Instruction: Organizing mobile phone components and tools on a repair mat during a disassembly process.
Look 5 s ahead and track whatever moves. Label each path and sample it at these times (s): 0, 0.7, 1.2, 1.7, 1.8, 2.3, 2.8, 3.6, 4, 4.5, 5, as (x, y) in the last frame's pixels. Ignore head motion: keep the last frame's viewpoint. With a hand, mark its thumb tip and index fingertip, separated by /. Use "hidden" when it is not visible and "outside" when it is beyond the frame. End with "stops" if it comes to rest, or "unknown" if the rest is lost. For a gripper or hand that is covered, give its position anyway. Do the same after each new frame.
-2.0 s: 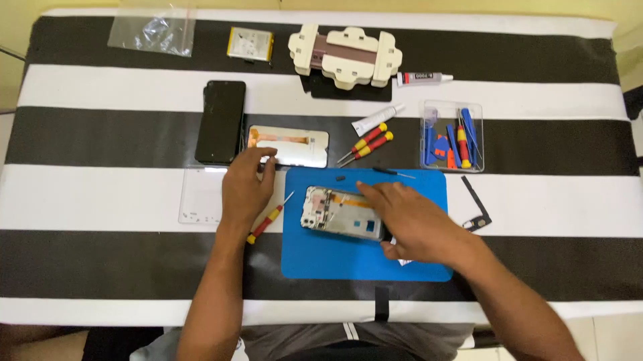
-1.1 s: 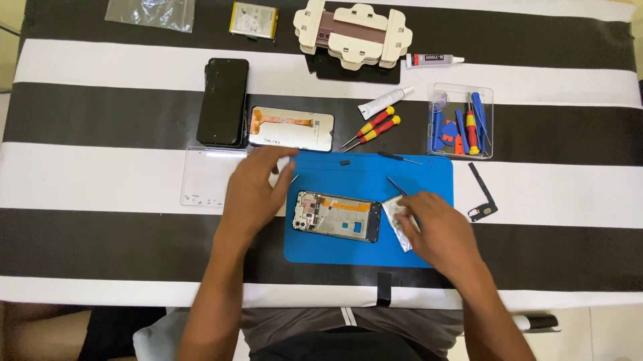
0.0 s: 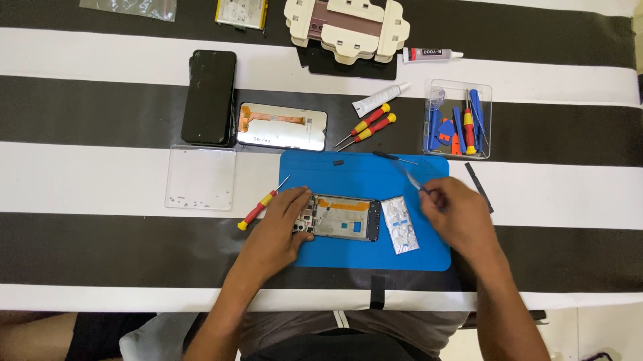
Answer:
metal tweezers: (419, 187) (363, 206) (483, 190) (463, 169) (464, 169) (462, 174) (457, 176) (473, 173) (466, 174) stops
left hand: (307, 236)/(312, 195) (322, 233)/(324, 195) (306, 242)/(311, 201) (295, 203)/(301, 183) (286, 199)/(290, 182) (279, 193)/(282, 179) (277, 192)/(281, 179) (200, 190)/(203, 176) (302, 185)/(309, 171) (320, 181)/(325, 170) (317, 182)/(323, 171)
right hand: (421, 194)/(426, 188) (353, 208)/(348, 200) (460, 192)/(462, 188) (450, 173)/(451, 166) (450, 174)/(451, 166) (447, 172)/(447, 167) (443, 173)/(442, 173) (456, 174)/(457, 171) (452, 170)/(453, 168) (447, 168)/(448, 166) (448, 169)/(449, 165)

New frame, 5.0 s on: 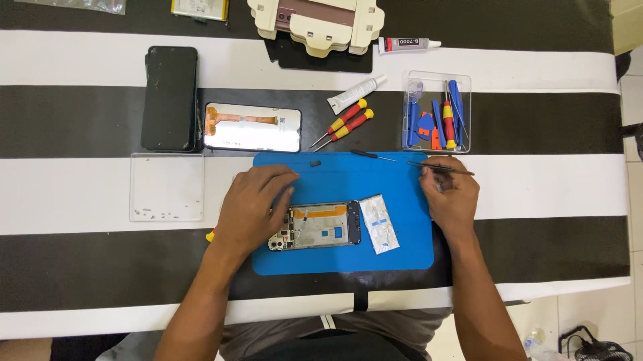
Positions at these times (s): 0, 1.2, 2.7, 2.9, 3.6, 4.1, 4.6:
clear zip plastic bag: (72, 6) (72, 6) (72, 6) outside outside (118, 198) (258, 240)
left hand: (290, 188)/(296, 176) (289, 189)/(296, 178) (141, 50)/(137, 19) (115, 18)/outside outside (136, 204)/(102, 195) (265, 251)/(261, 253)
right hand: (427, 167)/(428, 162) (431, 167)/(433, 163) (427, 169)/(428, 161) (430, 169)/(432, 161) (430, 169)/(432, 159) (445, 171)/(460, 159) (442, 176)/(448, 170)

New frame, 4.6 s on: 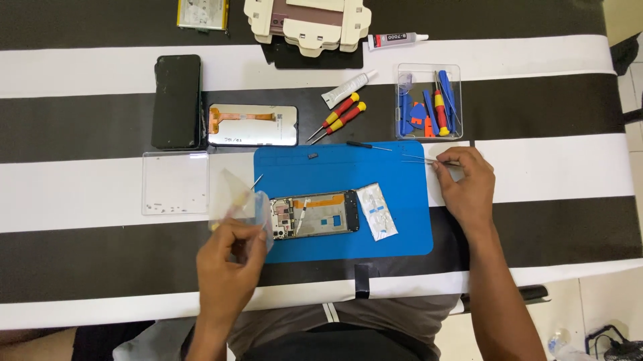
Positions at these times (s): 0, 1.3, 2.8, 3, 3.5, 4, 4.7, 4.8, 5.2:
metal tweezers: (432, 160) (428, 159) (332, 151) (329, 151) (339, 151) (337, 170) (422, 155) stops
clear zip plastic bag: (243, 206) (300, 225) (250, 155) (252, 157) (261, 154) (284, 166) (329, 154) stops
left hand: (263, 235)/(259, 238) (317, 247)/(302, 199) (288, 194)/(261, 134) (288, 194)/(265, 135) (294, 191)/(277, 132) (310, 198)/(296, 149) (338, 194)/(336, 143) (337, 194)/(337, 144) (340, 192)/(343, 139)
right hand: (435, 162)/(440, 156) (353, 218)/(346, 210) (332, 152)/(330, 150) (329, 152)/(327, 151) (343, 156)/(338, 151) (345, 176)/(339, 170) (424, 155)/(422, 151) stops

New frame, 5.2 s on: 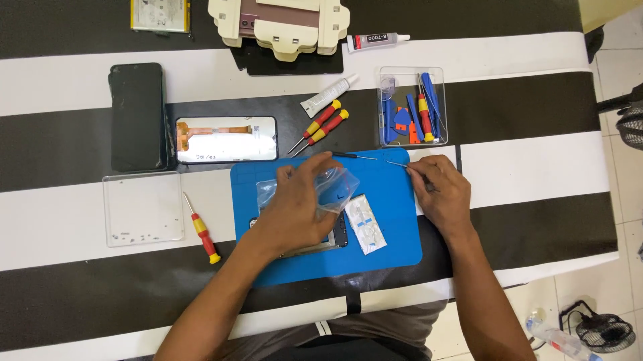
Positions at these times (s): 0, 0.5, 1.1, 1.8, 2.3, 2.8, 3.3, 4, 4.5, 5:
metal tweezers: (412, 168) (416, 174) (412, 174) (399, 181) (400, 180) (377, 181) (380, 183) (420, 170) (410, 164) (408, 161)
clear zip plastic bag: (323, 190) (337, 182) (339, 180) (341, 185) (336, 188) stops
left hand: (329, 212)/(329, 156) (345, 208)/(353, 148) (345, 207)/(353, 146) (343, 208)/(354, 151) (333, 215)/(350, 153) (340, 212)/(360, 159) (345, 189)/(352, 152) (342, 210)/(347, 160) (338, 210)/(345, 155) (338, 212)/(346, 153)
right hand: (409, 165)/(408, 163) (416, 173)/(414, 170) (412, 174)/(409, 172) (396, 184)/(390, 180) (400, 182)/(390, 185) (383, 181)/(374, 180) (384, 181)/(382, 180) (421, 169)/(420, 164) (411, 163)/(411, 158) (409, 161)/(408, 158)

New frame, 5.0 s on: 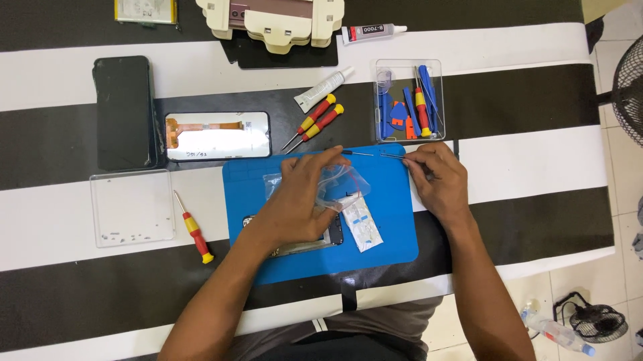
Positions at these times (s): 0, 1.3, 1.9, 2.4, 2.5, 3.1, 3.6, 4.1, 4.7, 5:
metal tweezers: (404, 157) (363, 183) (360, 183) (370, 182) (377, 183) (408, 164) (405, 162) (407, 164) (389, 161) (387, 172)
left hand: (332, 210)/(340, 150) (338, 190)/(344, 176) (343, 191)/(348, 159) (342, 192)/(345, 151) (342, 192)/(344, 150) (334, 194)/(331, 145) (333, 195)/(332, 147) (329, 195)/(331, 143) (324, 188)/(324, 138) (325, 191)/(327, 140)
right hand: (406, 157)/(404, 154) (375, 190)/(365, 192) (370, 188)/(363, 190) (379, 181)/(370, 186) (388, 181)/(381, 184) (415, 163)/(410, 158) (411, 163)/(405, 160) (408, 168)/(403, 162) (394, 161)/(387, 157) (394, 172)/(387, 168)

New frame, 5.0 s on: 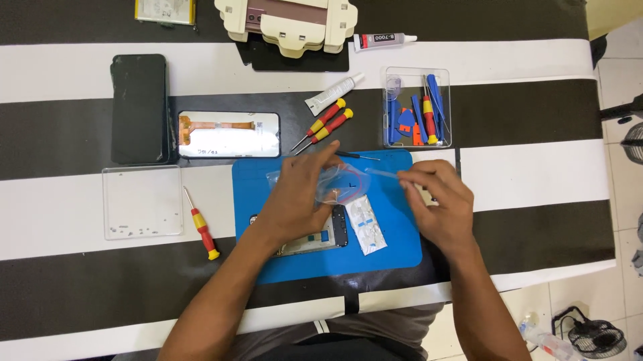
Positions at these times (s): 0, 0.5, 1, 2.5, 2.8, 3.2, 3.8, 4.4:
metal tweezers: (396, 176) (372, 181) (419, 169) (389, 188) (375, 185) (370, 190) (374, 190) (378, 185)
left hand: (334, 193)/(339, 143) (337, 197)/(345, 148) (335, 193)/(340, 145) (336, 197)/(346, 149) (337, 200)/(346, 150) (339, 196)/(351, 158) (335, 196)/(352, 158) (338, 192)/(345, 150)
right hand: (403, 177)/(396, 172) (382, 189)/(368, 187) (426, 169)/(418, 165) (396, 192)/(390, 184) (384, 193)/(375, 189) (382, 195)/(369, 191) (386, 194)/(373, 193) (387, 191)/(375, 188)

